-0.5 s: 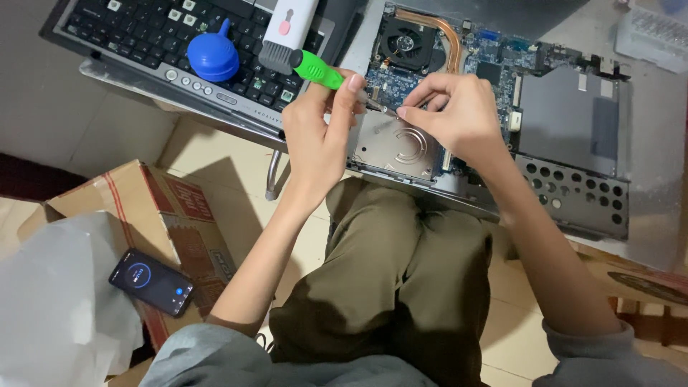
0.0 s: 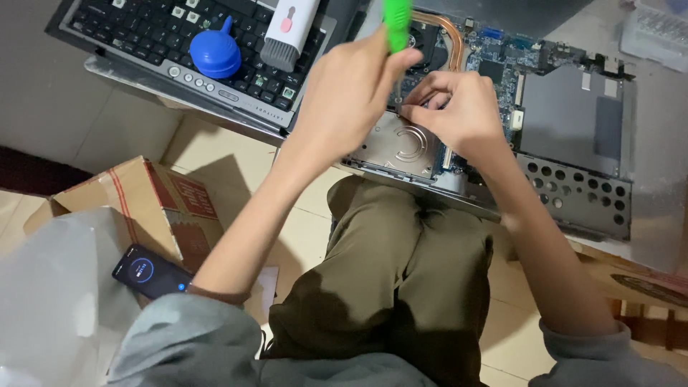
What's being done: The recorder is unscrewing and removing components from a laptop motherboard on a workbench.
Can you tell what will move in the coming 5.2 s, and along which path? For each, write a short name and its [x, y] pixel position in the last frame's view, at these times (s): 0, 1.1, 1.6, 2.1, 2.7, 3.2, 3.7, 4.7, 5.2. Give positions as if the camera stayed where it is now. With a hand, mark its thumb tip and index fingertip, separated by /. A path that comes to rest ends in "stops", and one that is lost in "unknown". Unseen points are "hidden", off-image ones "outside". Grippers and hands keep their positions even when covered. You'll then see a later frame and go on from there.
green-handled screwdriver: [398, 38] [420, 35] [424, 45] [419, 54] [424, 55] [425, 52] [426, 58] [436, 57] [446, 53]
left hand: [412, 52]/[396, 48] [412, 10]/[416, 3] [433, 4]/[431, 11] [435, 9]/[430, 24] [443, 25]/[444, 18] [422, 25]/[423, 26] [444, 18]/[470, 6] [445, 28]/outside [462, 23]/[470, 5]
right hand: [407, 114]/[409, 106] [401, 104]/[408, 98] [404, 96]/[400, 71] [401, 86]/[396, 61] [403, 74]/[402, 52] [414, 76]/[403, 45] [412, 78]/[410, 60] [402, 108]/[394, 104] [396, 109]/[400, 102]

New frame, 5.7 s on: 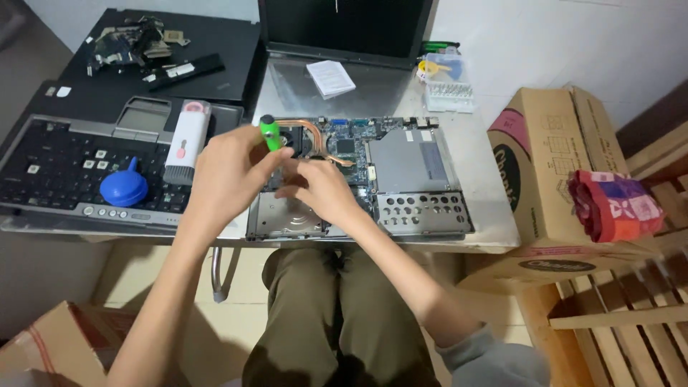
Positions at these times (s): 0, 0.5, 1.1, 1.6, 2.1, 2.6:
green-handled screwdriver: [273, 142] [239, 120] [136, 185] [126, 199] [135, 203] [170, 203]
left hand: [284, 154]/[268, 160] [256, 122]/[252, 127] [115, 179]/[138, 177] [107, 197]/[131, 190] [118, 201]/[140, 193] [162, 198]/[177, 191]
right hand: [281, 193]/[290, 185] [464, 132]/[463, 120] [461, 121]/[465, 117] [472, 108]/[473, 107] [424, 129]/[422, 137] [416, 167]/[410, 162]

